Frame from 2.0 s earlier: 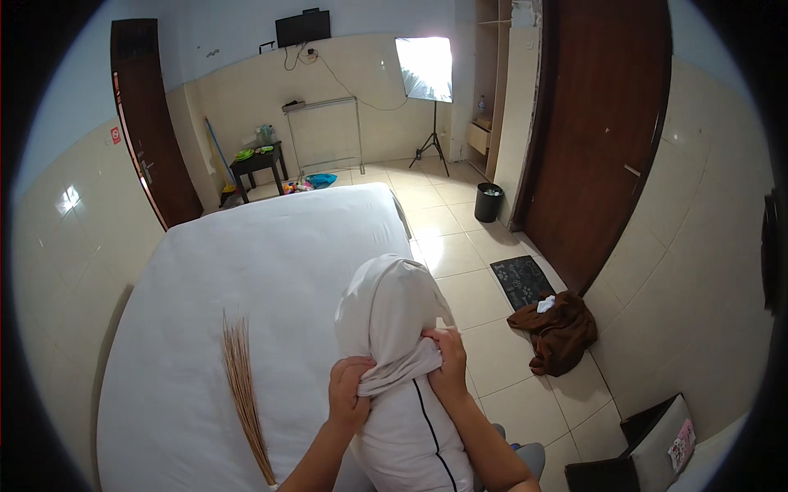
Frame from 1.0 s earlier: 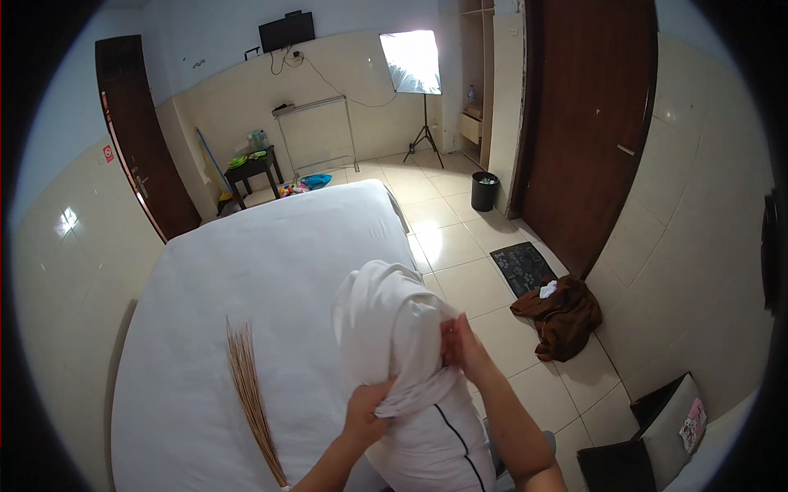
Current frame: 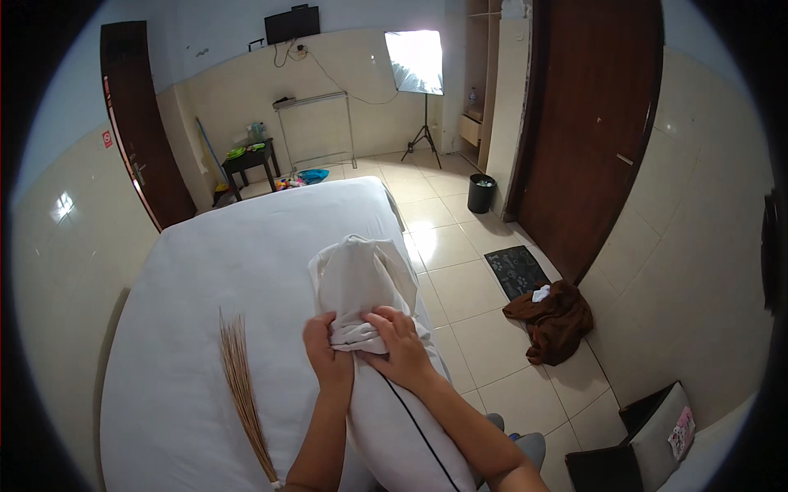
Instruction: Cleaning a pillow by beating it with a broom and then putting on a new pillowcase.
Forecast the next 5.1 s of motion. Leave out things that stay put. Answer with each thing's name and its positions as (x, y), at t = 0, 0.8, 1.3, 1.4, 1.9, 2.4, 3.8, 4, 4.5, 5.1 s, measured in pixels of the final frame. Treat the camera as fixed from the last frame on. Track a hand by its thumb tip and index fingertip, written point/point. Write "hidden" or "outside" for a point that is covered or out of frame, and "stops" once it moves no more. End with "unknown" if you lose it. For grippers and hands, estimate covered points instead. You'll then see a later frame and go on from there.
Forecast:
white pillow with dark piping: (396, 400) (397, 402) (398, 406) (395, 407) (410, 402) (414, 395) (398, 408) (397, 410) (404, 413) (403, 416)
white pillowcase: (361, 295) (367, 305) (373, 315) (374, 320) (391, 319) (394, 296) (387, 340) (386, 341) (392, 346) (397, 348)
left hand: (346, 337)/(339, 324) (365, 355)/(346, 333) (365, 365)/(358, 356) (354, 357)/(345, 345) (362, 390)/(358, 376) (367, 380)/(372, 368) (371, 394)/(369, 387) (366, 398)/(362, 391) (375, 411)/(376, 402) (371, 407)/(368, 401)
right hand: (367, 349)/(373, 318) (399, 341)/(401, 326) (400, 351)/(408, 336) (397, 366)/(399, 351) (442, 342)/(441, 336) (379, 343)/(378, 322) (418, 378)/(417, 352) (407, 384)/(404, 371) (435, 376)/(433, 367) (429, 393)/(428, 387)

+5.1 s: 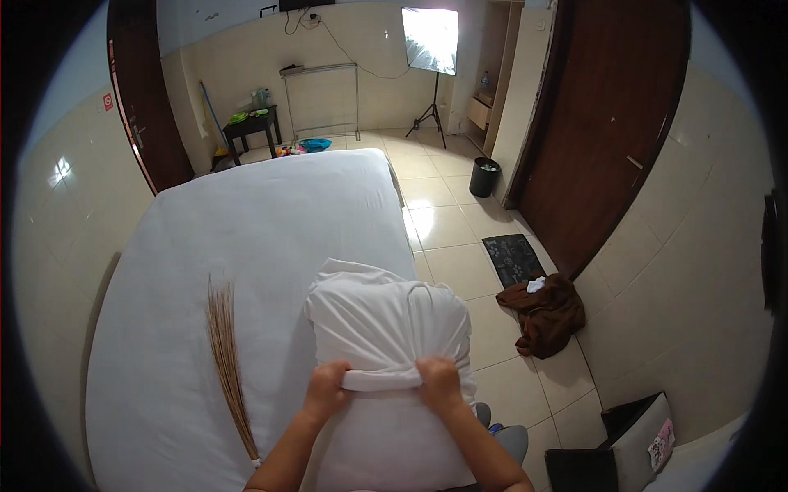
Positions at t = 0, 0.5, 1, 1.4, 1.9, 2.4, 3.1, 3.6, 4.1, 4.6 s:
white pillow with dark piping: (389, 399) (393, 402) (396, 397) (390, 376) (391, 393) (403, 388) (388, 401) (383, 405) (390, 408) (389, 411)
white pillowcase: (388, 327) (390, 331) (395, 328) (398, 284) (380, 304) (401, 305) (396, 315) (388, 321) (402, 326) (397, 330)
left hand: (357, 387)/(354, 380) (338, 391)/(336, 385) (344, 385)/(343, 376) (346, 333)/(338, 312) (385, 364)/(378, 355) (369, 357)/(372, 339) (367, 337)/(354, 318) (352, 342)/(342, 334) (365, 348)/(362, 333) (357, 350)/(350, 334)
right hand: (418, 377)/(418, 371) (451, 381)/(448, 370) (459, 375)/(463, 374) (409, 383)/(428, 355) (410, 320)/(425, 304) (439, 331)/(447, 323) (395, 377)/(404, 361) (389, 378)/(395, 363) (408, 381)/(413, 367) (401, 392)/(403, 378)

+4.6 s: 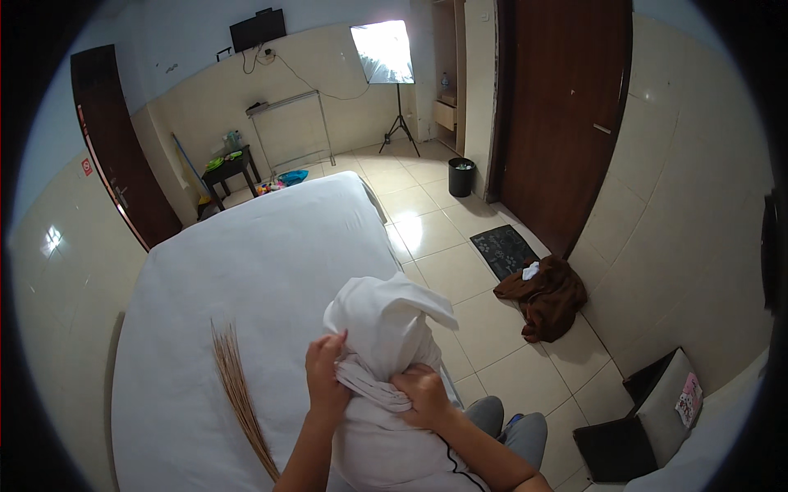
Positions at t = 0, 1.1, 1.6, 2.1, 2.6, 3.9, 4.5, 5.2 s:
white pillowcase: (385, 338) (395, 347) (390, 354) (389, 353) (387, 351) (389, 350) (392, 343) (394, 339)
left hand: (352, 363)/(342, 349) (379, 428)/(379, 421) (353, 404)/(352, 395) (347, 400)/(344, 391) (347, 390)/(344, 382) (376, 412)/(374, 389) (360, 388)/(354, 366) (340, 388)/(336, 383)
right hand: (400, 397)/(399, 383) (467, 387)/(467, 374) (426, 421)/(425, 413) (439, 411)/(433, 402) (430, 403)/(425, 391) (426, 379)/(425, 367) (418, 388)/(410, 379) (441, 379)/(436, 371)

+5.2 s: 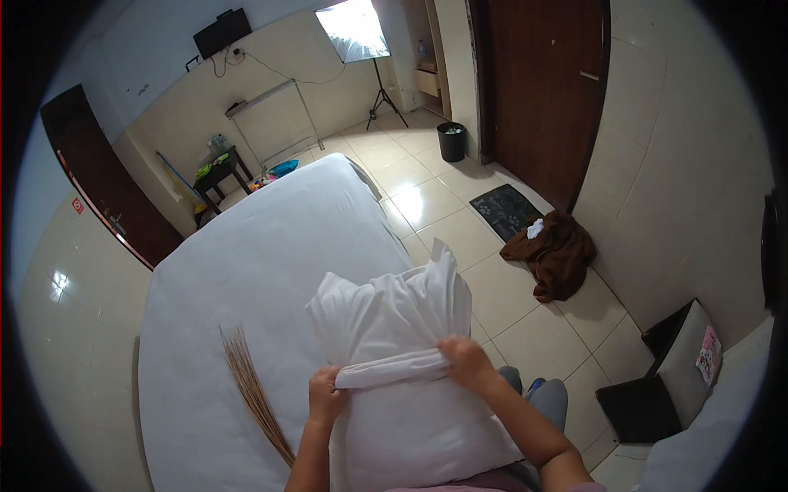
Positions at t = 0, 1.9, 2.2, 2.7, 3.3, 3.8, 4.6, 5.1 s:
white pillow with dark piping: (409, 394) (416, 364) (402, 358) (389, 367) (387, 378) (383, 392) stops
white pillowcase: (394, 322) (405, 276) (384, 279) (385, 301) (379, 310) (370, 319) (359, 317) (360, 316)
left hand: (346, 379)/(342, 374) (369, 366)/(364, 353) (342, 355)/(346, 349) (341, 374)/(343, 350) (346, 377)/(350, 363) (340, 374)/(338, 359) (357, 377)/(350, 372) (357, 378)/(348, 372)
right hand: (448, 358)/(442, 350) (383, 363)/(375, 349) (406, 300)/(405, 287) (394, 349)/(397, 342) (392, 357)/(387, 342) (385, 380)/(379, 372) (377, 342)/(373, 331) (385, 343)/(379, 335)

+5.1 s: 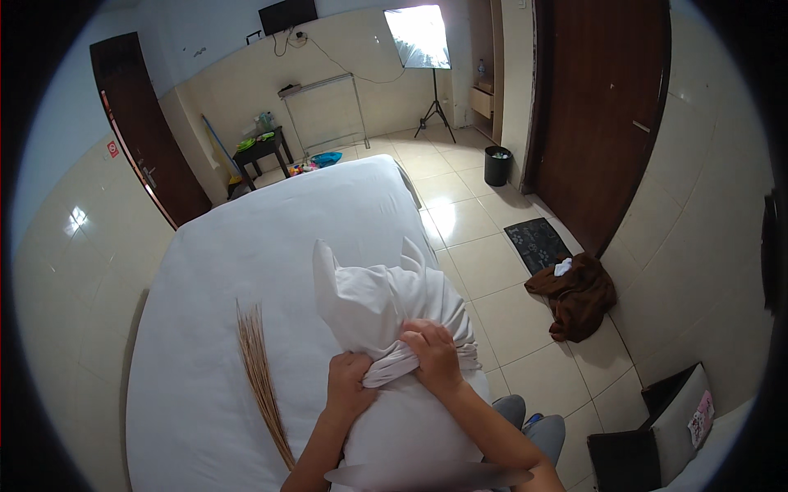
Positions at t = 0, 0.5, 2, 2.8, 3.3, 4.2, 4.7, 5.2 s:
white pillowcase: (394, 317) (395, 319) (419, 328) (413, 329) (391, 292) (385, 312) (396, 312) (396, 309)
left hand: (376, 378)/(369, 371) (385, 383)/(379, 375) (400, 374)/(398, 361) (413, 385)/(402, 364) (383, 346)/(378, 332) (369, 367)/(369, 355) (390, 365)/(374, 349) (395, 346)/(375, 322)
right hand: (413, 349)/(410, 340) (414, 349)/(413, 337) (455, 378)/(455, 367) (477, 374)/(479, 366) (405, 361)/(423, 345) (436, 368)/(437, 353) (431, 363)/(437, 349) (419, 362)/(425, 342)

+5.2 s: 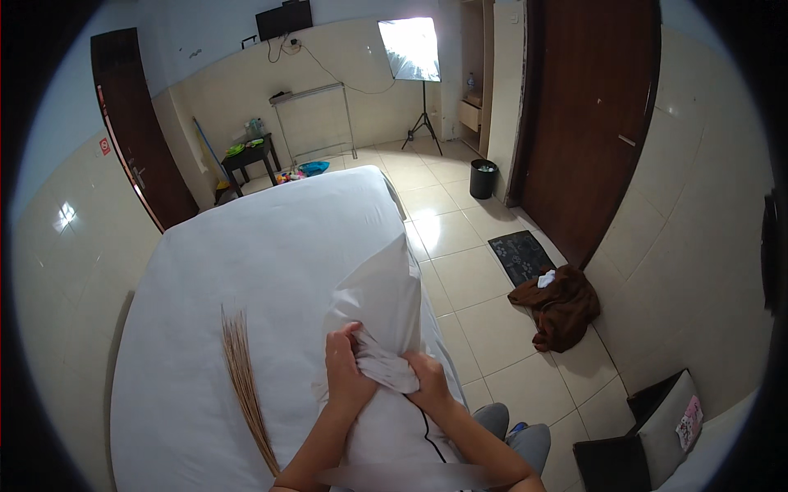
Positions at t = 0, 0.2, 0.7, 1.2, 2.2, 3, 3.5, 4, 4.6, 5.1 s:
white pillow with dark piping: (388, 400) (388, 391) (399, 390) (397, 390) (403, 375) (375, 380) (361, 387) (358, 388) (414, 371) (426, 373)
white pillowcase: (379, 317) (376, 310) (385, 312) (387, 317) (403, 328) (373, 330) (350, 348) (349, 354) (411, 342) (426, 354)
left hand: (378, 354)/(358, 330) (383, 358)/(363, 327) (380, 354)/(364, 323) (376, 357)/(362, 325) (365, 419)/(357, 405) (342, 398)/(333, 374) (342, 419)/(341, 406) (323, 434)/(321, 425) (399, 426)/(400, 413) (417, 449)/(421, 436)
right hand: (402, 370)/(408, 351) (408, 360)/(410, 340) (421, 354)/(425, 336) (417, 356)/(420, 338) (414, 419)/(419, 403) (393, 377)/(389, 368) (397, 399)/(391, 390) (442, 388)/(440, 375) (429, 407)/(428, 393) (486, 417)/(491, 410)

